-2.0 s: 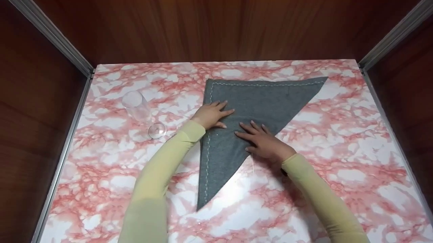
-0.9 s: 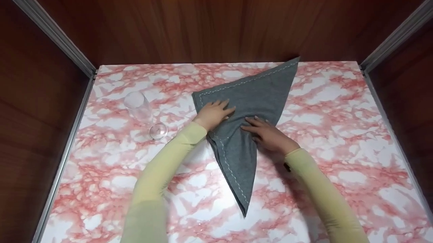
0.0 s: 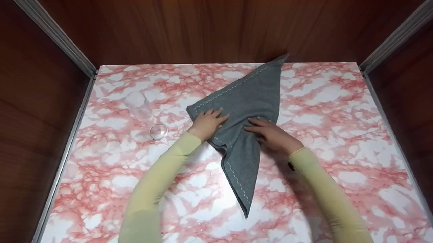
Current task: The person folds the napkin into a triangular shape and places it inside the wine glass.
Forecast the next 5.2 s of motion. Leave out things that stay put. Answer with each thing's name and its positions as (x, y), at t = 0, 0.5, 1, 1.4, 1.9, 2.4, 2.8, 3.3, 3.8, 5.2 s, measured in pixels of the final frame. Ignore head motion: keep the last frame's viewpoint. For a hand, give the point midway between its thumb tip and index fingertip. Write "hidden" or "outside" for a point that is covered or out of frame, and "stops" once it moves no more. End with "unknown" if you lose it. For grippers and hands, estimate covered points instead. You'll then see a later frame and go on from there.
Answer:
left hand: (229, 119) (229, 132) (234, 122) (240, 119) (236, 121) (233, 126) (238, 134) (237, 133) (231, 127) (232, 134)
right hand: (254, 131) (256, 127) (252, 138) (250, 143) (252, 144) (263, 135) (270, 127) (275, 122) (278, 132) (274, 133)

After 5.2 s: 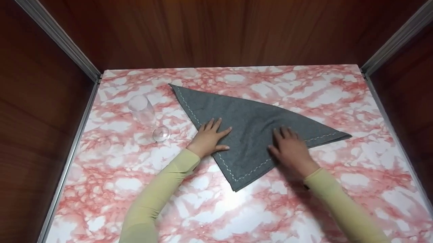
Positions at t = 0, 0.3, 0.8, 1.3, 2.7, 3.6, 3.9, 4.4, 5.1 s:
right hand: (275, 136) (268, 141) (271, 139) (274, 134) (260, 151) (258, 176) (256, 176) (255, 176) (256, 172)

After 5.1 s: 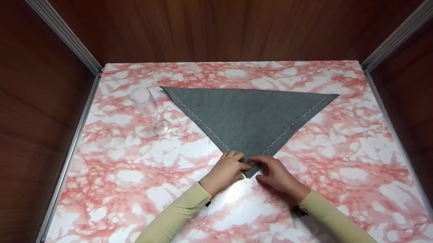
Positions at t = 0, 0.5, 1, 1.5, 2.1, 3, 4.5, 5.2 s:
left hand: (251, 171) (251, 165) (250, 166) (253, 162) stops
right hand: (256, 166) (256, 161) (256, 160) (255, 160) (257, 160) (256, 158) stops

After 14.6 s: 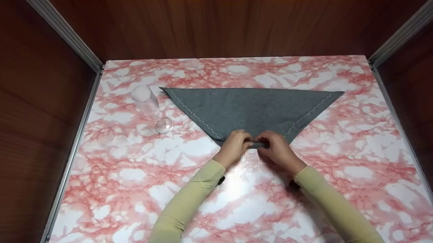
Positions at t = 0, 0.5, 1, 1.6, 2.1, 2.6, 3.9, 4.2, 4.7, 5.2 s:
left hand: (256, 141) (256, 141) (256, 139) (255, 135) (256, 134) (257, 135) (256, 133) (256, 133) (255, 130) (256, 128)
right hand: (259, 143) (259, 141) (259, 138) (259, 137) (260, 137) (259, 135) (261, 132) stops

